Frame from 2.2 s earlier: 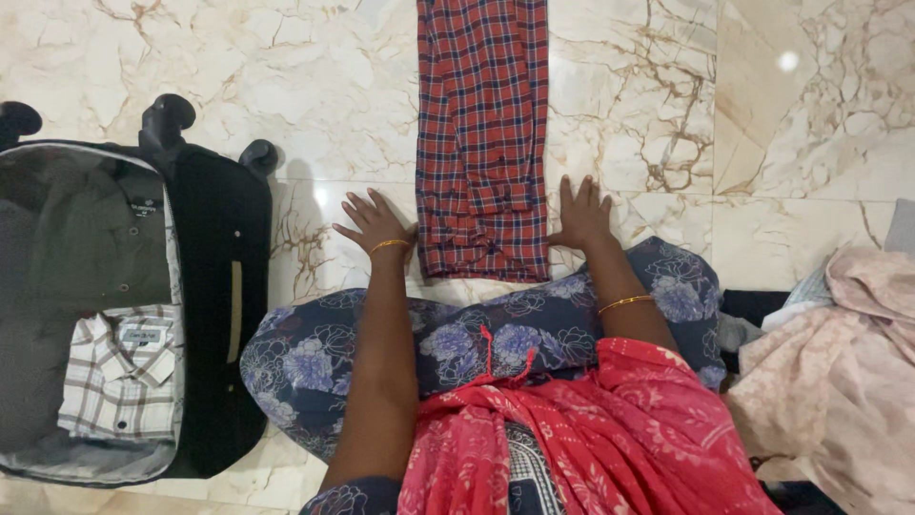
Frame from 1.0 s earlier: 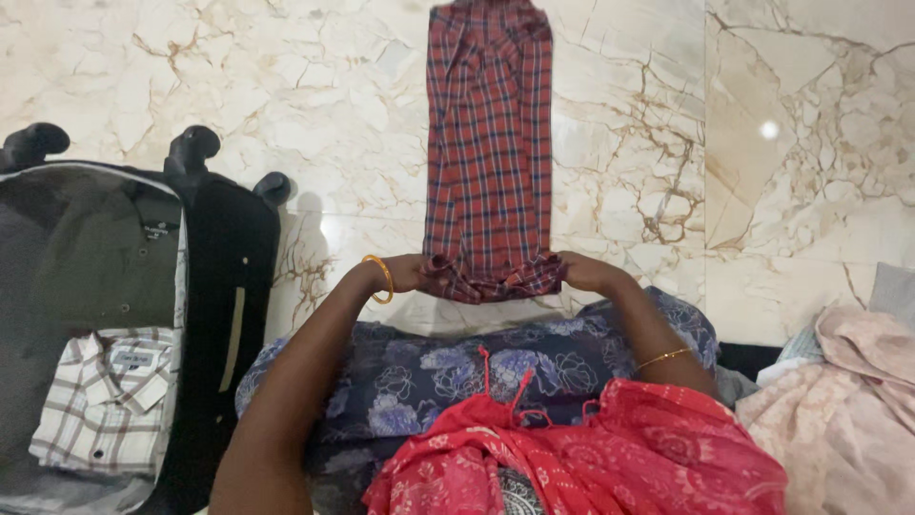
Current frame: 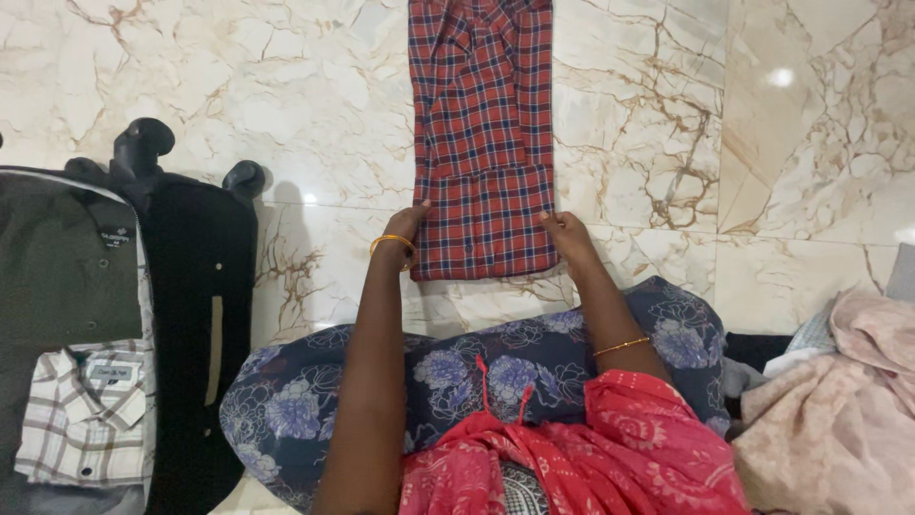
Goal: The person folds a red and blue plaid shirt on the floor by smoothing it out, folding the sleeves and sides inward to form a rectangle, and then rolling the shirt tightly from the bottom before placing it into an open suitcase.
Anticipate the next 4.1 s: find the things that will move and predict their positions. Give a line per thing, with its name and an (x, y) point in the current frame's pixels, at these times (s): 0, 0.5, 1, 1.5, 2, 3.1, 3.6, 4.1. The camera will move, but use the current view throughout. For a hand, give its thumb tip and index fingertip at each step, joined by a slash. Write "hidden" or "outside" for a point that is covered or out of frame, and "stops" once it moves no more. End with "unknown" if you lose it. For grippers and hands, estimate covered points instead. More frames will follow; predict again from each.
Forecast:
left hand: (426, 202)/(425, 218) (430, 252)/(422, 252) (506, 272)/(483, 233) (529, 303)/(522, 263) (525, 297)/(522, 260) (522, 302)/(517, 266) (481, 251)/(473, 222) (482, 250)/(448, 216)
right hand: (543, 214)/(544, 223) (547, 254)/(559, 248) (518, 252)/(529, 239) (488, 228)/(507, 195) (464, 233)/(483, 194) (448, 239)/(459, 195) (481, 241)/(493, 209) (510, 227)/(533, 200)

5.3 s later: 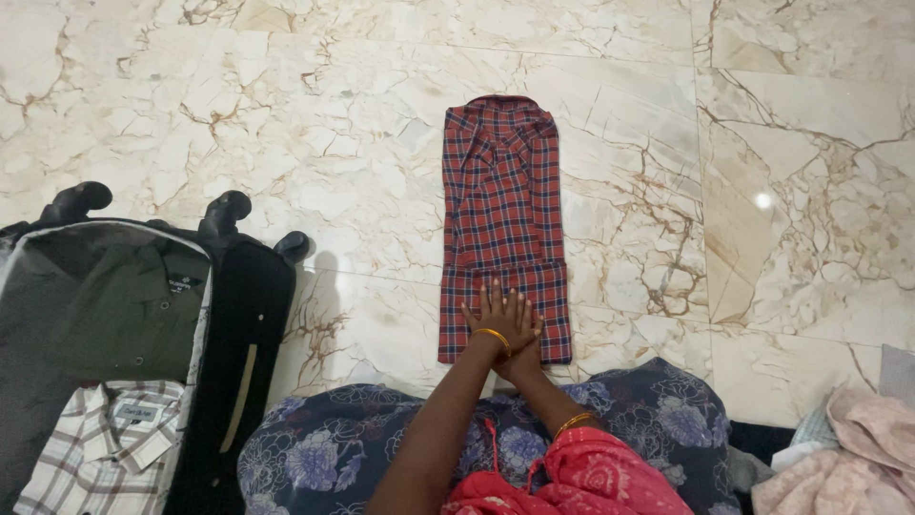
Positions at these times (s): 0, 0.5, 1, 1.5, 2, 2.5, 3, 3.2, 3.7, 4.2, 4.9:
left hand: (542, 324)/(515, 290) (545, 340)/(514, 290) (543, 341)/(516, 285) (539, 345)/(514, 288) (534, 346)/(518, 288) (489, 370)/(475, 311) (491, 375)/(477, 312) (492, 375)/(477, 312) (494, 306)/(481, 278) (496, 308)/(468, 275) (493, 301)/(459, 274)
right hand: (473, 348)/(495, 305) (476, 381)/(496, 334) (478, 398)/(501, 351) (469, 395)/(487, 354) (484, 402)/(487, 373) (497, 374)/(501, 321) (510, 374)/(532, 316) (513, 373)/(546, 315) (500, 311)/(514, 284) (497, 310)/(510, 280) (521, 295)/(552, 275)

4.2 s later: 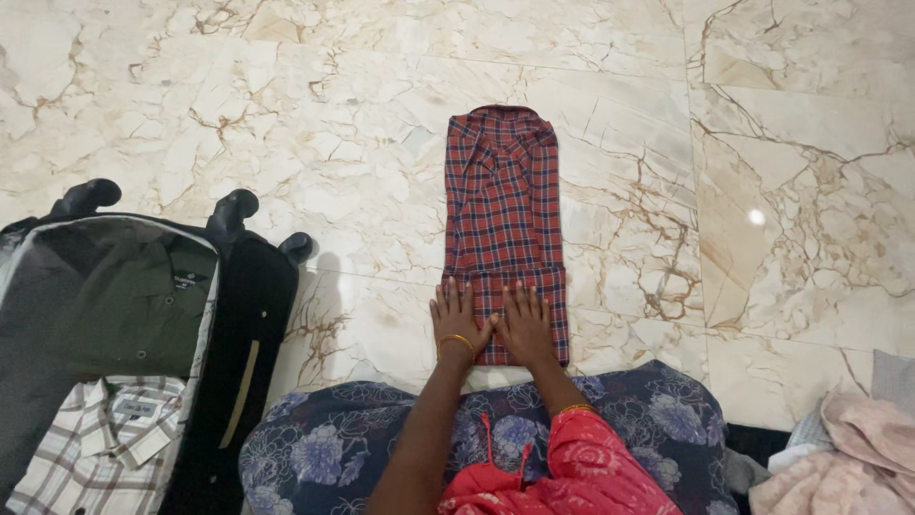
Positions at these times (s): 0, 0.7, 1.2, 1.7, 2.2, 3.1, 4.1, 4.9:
left hand: (494, 315)/(467, 283) (492, 308)/(458, 281) (528, 333)/(507, 300) (535, 341)/(505, 305) (537, 346)/(504, 304) (477, 352)/(474, 319) (463, 334)/(471, 320) (452, 293)/(445, 296)
right hand: (495, 317)/(508, 287) (519, 302)/(549, 283) (477, 351)/(495, 307) (474, 375)/(490, 328) (493, 402)/(492, 354) (518, 364)/(532, 322) (548, 334)/(536, 316) (553, 341)/(560, 308)

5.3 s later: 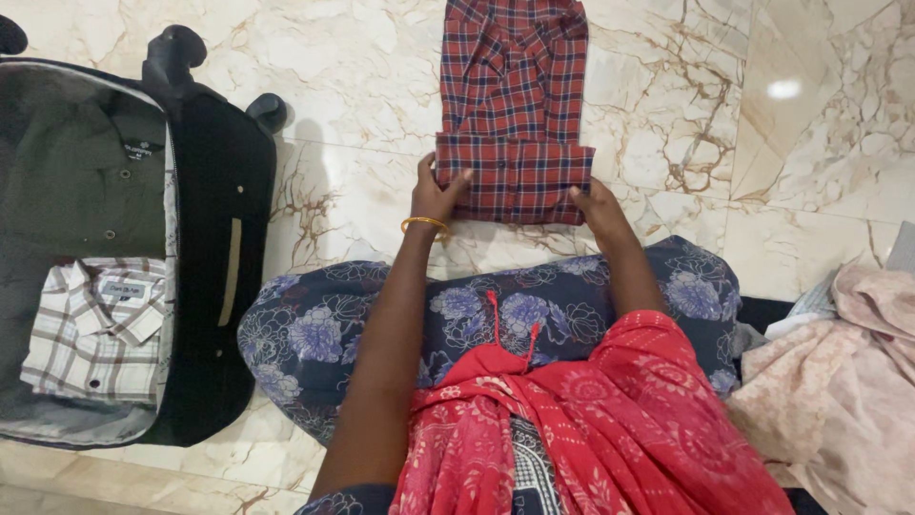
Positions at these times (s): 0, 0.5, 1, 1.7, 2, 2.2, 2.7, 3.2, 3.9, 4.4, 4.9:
red and blue plaid shirt: (513, 109) (507, 129) (505, 124) (506, 125) (507, 126) (508, 123) (505, 124) (506, 121) (506, 124) (506, 118) (507, 117)
left hand: (468, 175)/(433, 156) (445, 205)/(437, 208) (454, 212)/(440, 213) (451, 222)/(444, 223) (454, 185)/(436, 184) (451, 179)/(437, 190) (439, 174)/(437, 186) (437, 173)/(437, 185) (443, 155)/(439, 169) (433, 154)/(437, 161) (452, 144)/(443, 169)
right hand: (570, 195)/(564, 185) (570, 208)/(565, 202) (569, 203)/(567, 202) (575, 211)/(576, 207) (576, 190)/(583, 185) (575, 183)/(580, 185) (578, 181)/(572, 188) (579, 182)/(572, 186) (579, 164)/(573, 177) (582, 163)/(575, 171) (578, 158)/(575, 165)

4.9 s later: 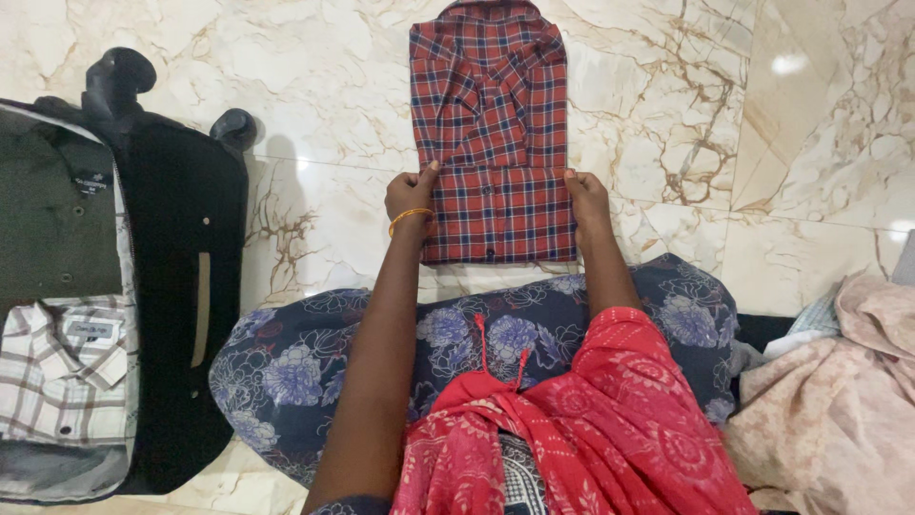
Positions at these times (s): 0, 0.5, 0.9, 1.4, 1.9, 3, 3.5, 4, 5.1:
left hand: (435, 165)/(428, 191) (424, 170)/(420, 181) (441, 166)/(430, 153) (518, 165)/(514, 160) (516, 157)/(506, 165) (487, 216)/(482, 181) (499, 221)/(462, 185) (522, 212)/(498, 177) (530, 244)/(510, 183)
right hand: (568, 173)/(566, 181) (582, 180)/(575, 181) (573, 174)/(575, 175) (569, 170)/(564, 171) (571, 169)/(557, 171) (487, 220)/(490, 187) (508, 202)/(536, 167) (452, 253)/(475, 201) (464, 283)/(472, 241)

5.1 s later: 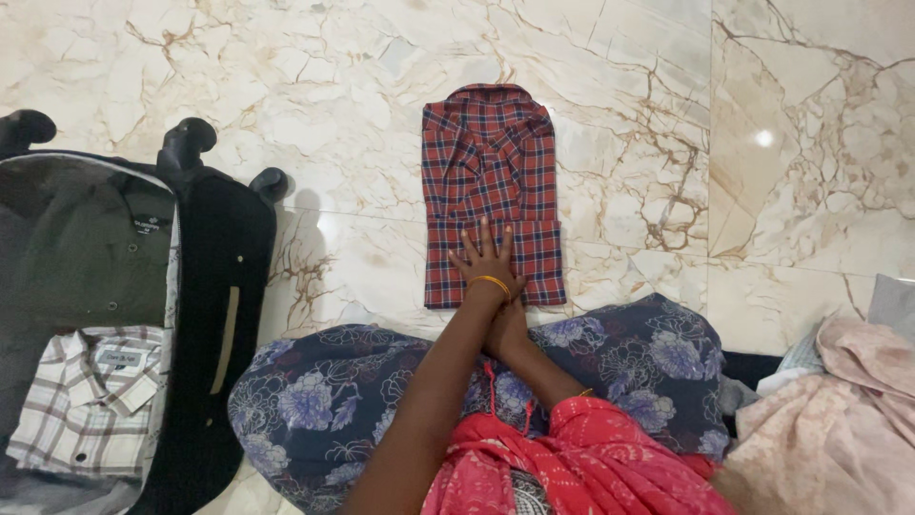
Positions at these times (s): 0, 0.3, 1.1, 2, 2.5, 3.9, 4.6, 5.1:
red and blue plaid shirt: (492, 197) (492, 197) (492, 197) (492, 197) (492, 197) (495, 200) (481, 242) (478, 241)
left hand: (526, 279)/(507, 225) (526, 277)/(508, 223) (506, 253)/(483, 227) (508, 267)/(483, 227) (467, 297)/(468, 261) (440, 280)/(445, 260) (427, 237)/(417, 243) (416, 241)/(415, 241)
right hand: (465, 318)/(473, 278) (466, 330)/(471, 289) (474, 316)/(480, 277) (503, 315)/(509, 255) (505, 309)/(515, 249) (564, 261)/(572, 245) (536, 246)/(530, 240) (535, 247)/(530, 243)

